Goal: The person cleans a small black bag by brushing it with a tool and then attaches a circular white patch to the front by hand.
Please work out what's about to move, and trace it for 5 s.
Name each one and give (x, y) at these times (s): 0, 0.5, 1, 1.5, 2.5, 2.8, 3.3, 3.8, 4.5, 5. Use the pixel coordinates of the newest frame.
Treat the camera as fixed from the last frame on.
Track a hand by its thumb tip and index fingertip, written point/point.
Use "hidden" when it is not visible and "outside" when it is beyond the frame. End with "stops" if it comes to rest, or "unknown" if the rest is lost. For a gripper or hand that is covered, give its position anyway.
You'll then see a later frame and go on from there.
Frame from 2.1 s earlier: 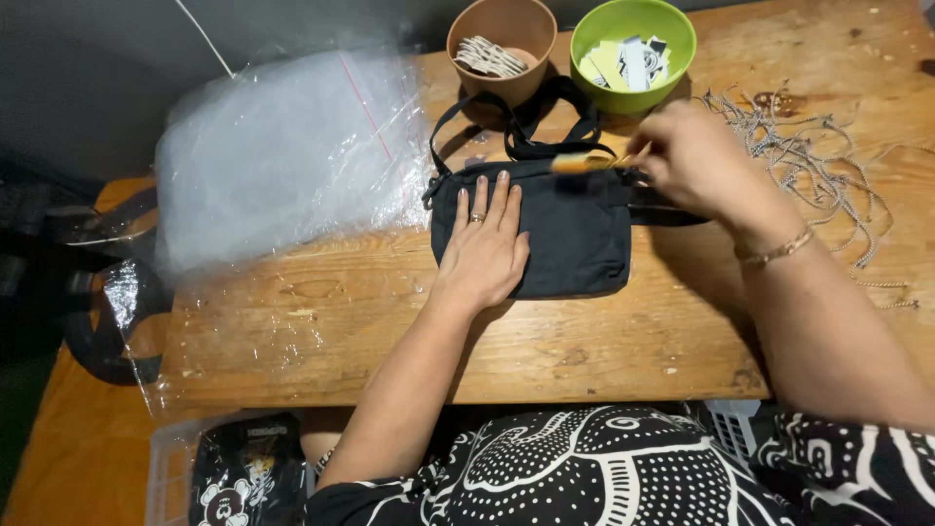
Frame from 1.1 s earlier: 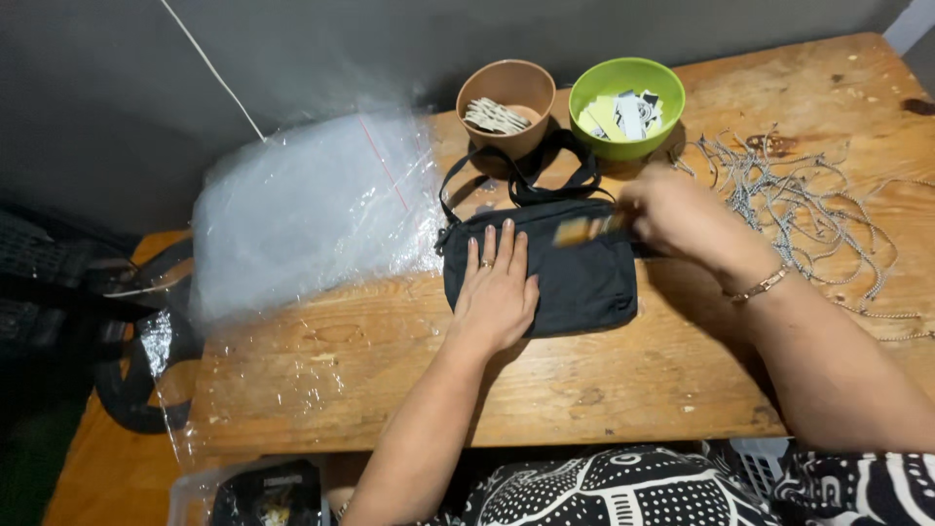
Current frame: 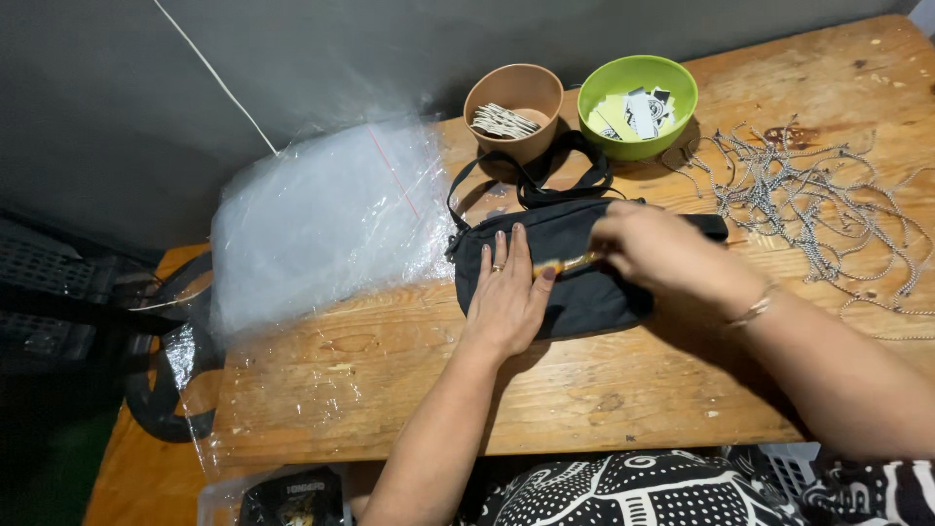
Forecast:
orange toothbrush: (590, 259) (590, 230) (610, 208) (622, 288) (670, 211) (661, 229) (689, 217) (642, 225) (685, 208) (651, 218)
left hand: (553, 271)/(526, 232) (583, 296)/(526, 239) (574, 284)/(526, 238) (552, 281)/(525, 238) (554, 285)/(524, 238) stops
right hand: (610, 259)/(601, 252) (605, 241)/(595, 221) (642, 232)/(635, 220) (635, 286)/(630, 282) (690, 203)/(685, 201) (673, 227)/(671, 222) (715, 222)/(715, 224) (661, 226)/(660, 220) (711, 212)/(705, 206) (676, 218)/(663, 211)

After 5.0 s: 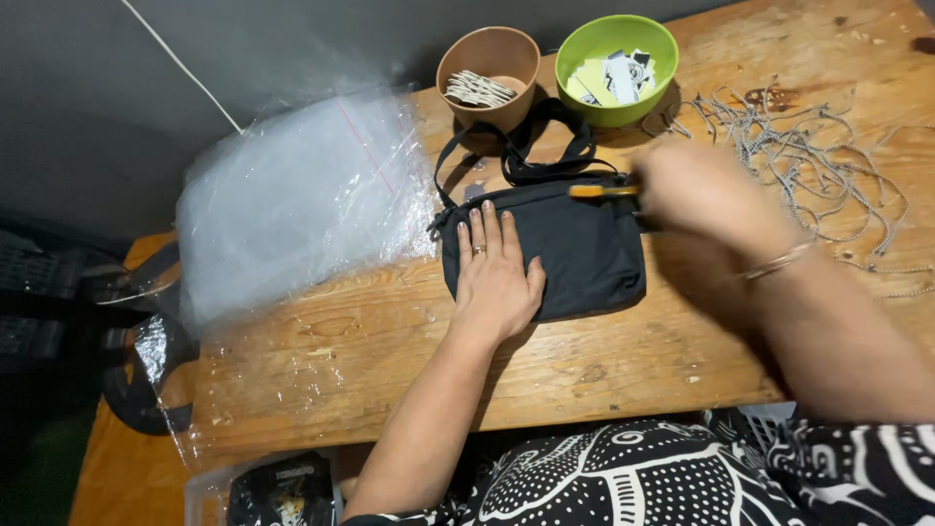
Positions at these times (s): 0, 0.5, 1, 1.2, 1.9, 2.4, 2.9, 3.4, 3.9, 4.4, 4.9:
orange toothbrush: (631, 190) (668, 205) (687, 210) (634, 254) (638, 202) (594, 218) (596, 268) (597, 246) (597, 213) (631, 172) (633, 162)
left hand: (539, 264)/(506, 217) (537, 262)/(506, 215) (537, 262)/(506, 215) (537, 262)/(504, 217) (543, 260)/(506, 219) (549, 254)/(505, 203) (549, 259)/(508, 204) (556, 259)/(510, 208) (556, 264)/(510, 207) (557, 263)/(514, 209) (561, 267)/(527, 215)
right hand: (656, 188)/(643, 182) (692, 197)/(690, 197) (711, 204)/(716, 206) (650, 242)/(648, 253) (655, 201)/(651, 190) (611, 217)/(616, 209) (620, 260)/(614, 258) (617, 237)/(603, 232) (624, 220)/(609, 204) (658, 185)/(660, 172) (607, 215)/(604, 191)

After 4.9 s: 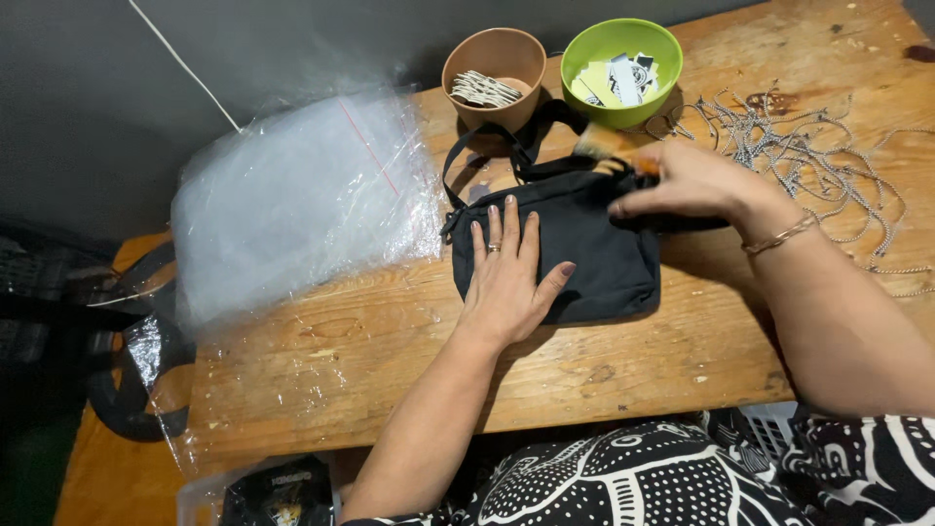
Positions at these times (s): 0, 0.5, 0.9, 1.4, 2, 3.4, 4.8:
small black shoulder bag with printed graphic: (555, 250) (600, 212) (521, 196) (514, 208) (601, 266) (579, 255) (579, 255)
orange toothbrush: (640, 161) (720, 110) (822, 101) (633, 163) (665, 160) (644, 183) (611, 184)
left hand: (569, 265)/(533, 214) (590, 296)/(572, 213) (497, 241)/(492, 212) (474, 222)/(513, 201) (521, 229)/(431, 220) (570, 274)/(494, 208) (539, 254)/(511, 210)
right hand: (615, 214)/(610, 190) (706, 111)/(659, 144) outside/(833, 61) (605, 200)/(609, 180) (652, 188)/(649, 176) (664, 189)/(652, 180) (624, 193)/(615, 186)

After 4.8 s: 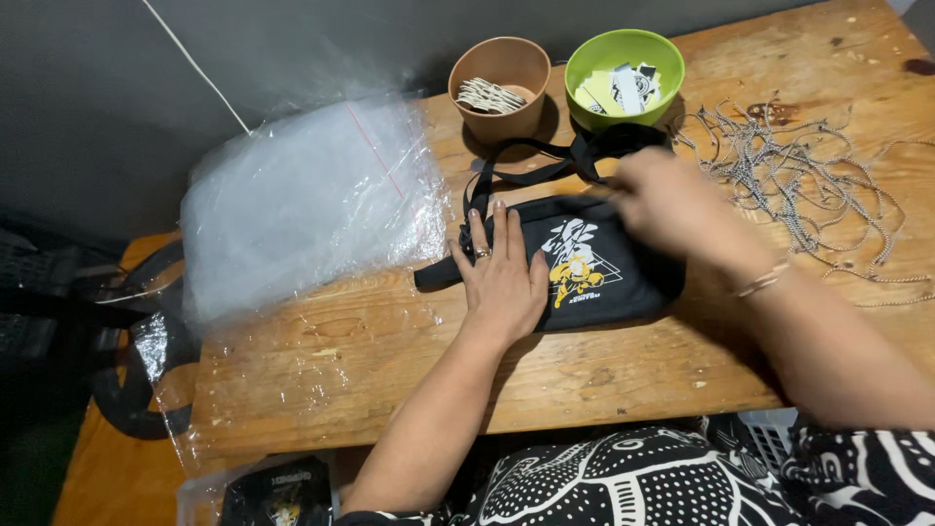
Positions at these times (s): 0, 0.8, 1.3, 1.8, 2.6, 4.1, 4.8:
small black shoulder bag with printed graphic: (579, 263) (579, 263) (579, 263) (579, 263) (579, 263) (601, 254) (576, 229)
orange toothbrush: (612, 190) (595, 243) (607, 215) (662, 205) (656, 208) (740, 222) (743, 267)
left hand: (540, 258)/(514, 214) (525, 246)/(522, 206) (525, 247)/(519, 207) (530, 252)/(519, 209) (529, 253)/(517, 208) (493, 218)/(482, 193) (457, 204)/(462, 186)
right hand: (625, 199)/(616, 192) (599, 247)/(603, 245) (614, 220)/(614, 217) (671, 209)/(665, 202) (672, 214)/(661, 215) (649, 202)/(680, 216) (619, 204)/(616, 182)

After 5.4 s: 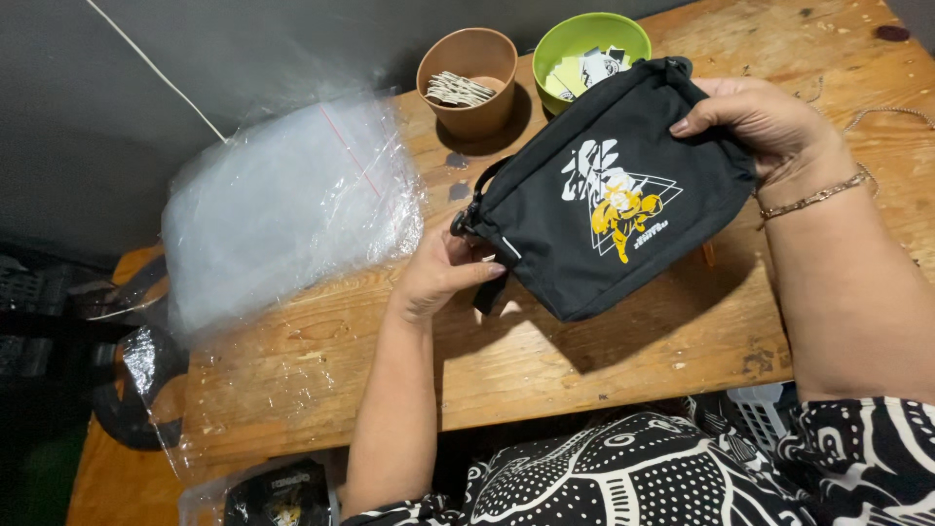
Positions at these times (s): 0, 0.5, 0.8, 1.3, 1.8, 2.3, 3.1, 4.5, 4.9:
small black shoulder bag with printed graphic: (614, 193) (613, 197) (586, 195) (569, 194) (573, 214) (579, 220) (594, 231) (569, 248) (561, 237)
left hand: (506, 270)/(505, 224) (500, 275)/(500, 242) (489, 247)/(488, 213) (458, 213)/(482, 185) (478, 222)/(490, 197) (492, 216)/(496, 199) (507, 226)/(509, 211) (502, 231)/(486, 232) (495, 223)/(491, 225)
right hand: (683, 136)/(654, 114) (681, 137)/(653, 116) (654, 145)/(636, 123) (635, 150)/(626, 137) (745, 118)/(673, 139) (608, 186)/(588, 182) (618, 264)/(613, 270) (520, 250)/(523, 197) (524, 249)/(525, 189)

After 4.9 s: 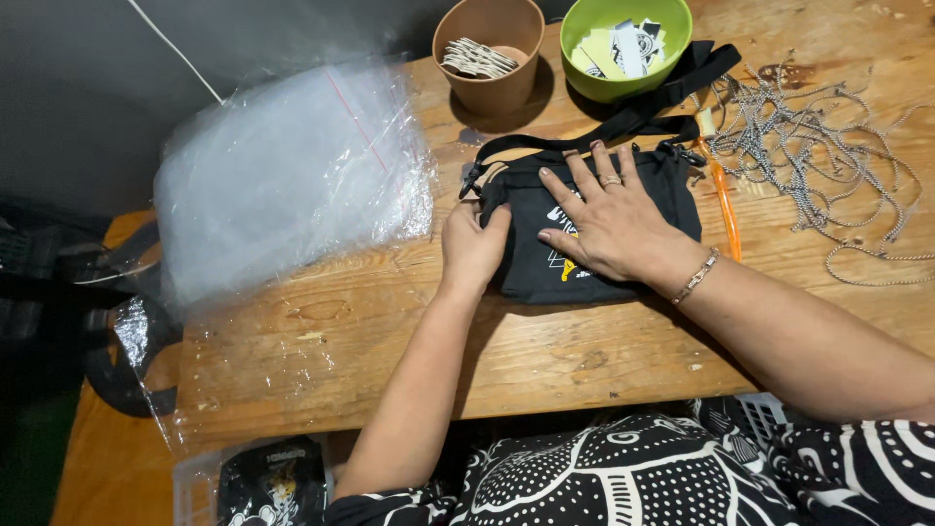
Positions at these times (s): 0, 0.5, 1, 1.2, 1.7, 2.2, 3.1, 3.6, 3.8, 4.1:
left hand: (510, 206)/(505, 208) (505, 210)/(479, 203) (574, 218)/(546, 173) (554, 216)/(530, 176) (551, 223)/(531, 169) (558, 231)/(537, 180) (553, 234)/(541, 189) (548, 237)/(536, 193) (546, 241)/(536, 195) (590, 233)/(600, 187)
right hand: (539, 236)/(543, 172) (538, 230)/(547, 169) (558, 228)/(553, 169) (552, 225)/(557, 165) (518, 284)/(513, 242) (541, 255)/(576, 187) (592, 238)/(607, 180) (606, 222)/(609, 181) (626, 195)/(623, 193) (618, 192)/(611, 181)

